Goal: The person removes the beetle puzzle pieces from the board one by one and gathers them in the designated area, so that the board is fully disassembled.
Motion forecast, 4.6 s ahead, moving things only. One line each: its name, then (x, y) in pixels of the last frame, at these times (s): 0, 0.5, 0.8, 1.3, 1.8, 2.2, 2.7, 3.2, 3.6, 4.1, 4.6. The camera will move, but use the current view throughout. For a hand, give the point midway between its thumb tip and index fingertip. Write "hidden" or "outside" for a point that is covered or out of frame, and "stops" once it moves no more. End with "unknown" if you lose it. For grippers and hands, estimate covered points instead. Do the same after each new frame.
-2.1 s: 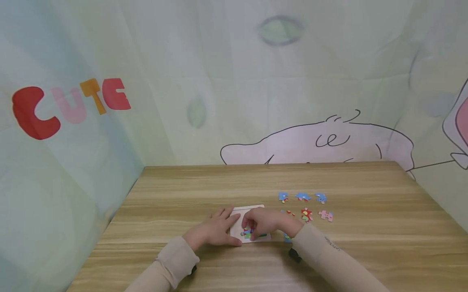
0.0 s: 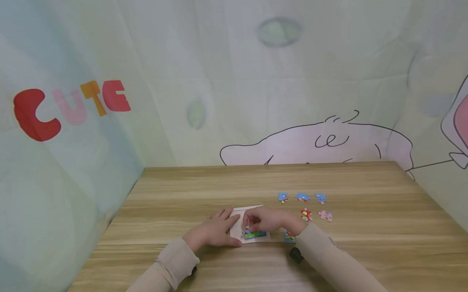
green and multicolored edge puzzle piece: (249, 233) (249, 232) (252, 230) (269, 229) (290, 230) (301, 233) (309, 236) stops
right hand: (240, 227) (240, 226) (243, 224) (260, 221) (280, 222) (291, 226) (297, 230) (297, 231) (297, 230) (288, 216) (259, 217)

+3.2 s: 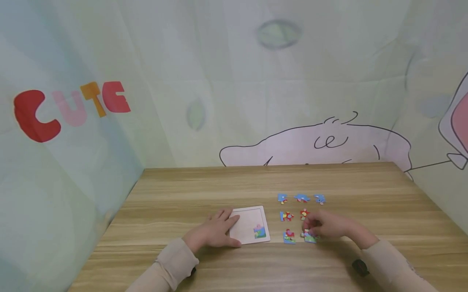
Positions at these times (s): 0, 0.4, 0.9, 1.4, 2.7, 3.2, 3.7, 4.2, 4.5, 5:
right hand: (297, 231) (296, 230) (287, 217) (259, 218) (246, 231) (247, 232) (248, 232) (248, 232) (248, 231) (249, 228)

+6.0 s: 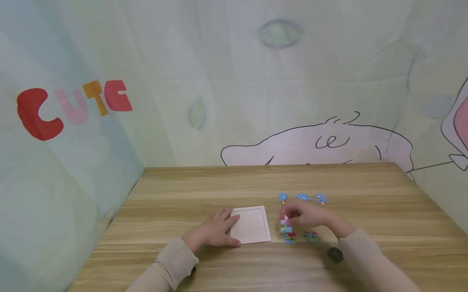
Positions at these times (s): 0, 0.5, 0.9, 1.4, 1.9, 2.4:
pink, blue and green corner puzzle piece: (287, 226) (310, 229) (325, 232) (334, 237) (335, 237) hidden
right hand: (275, 222) (298, 225) (312, 229) (321, 233) (322, 234) unknown

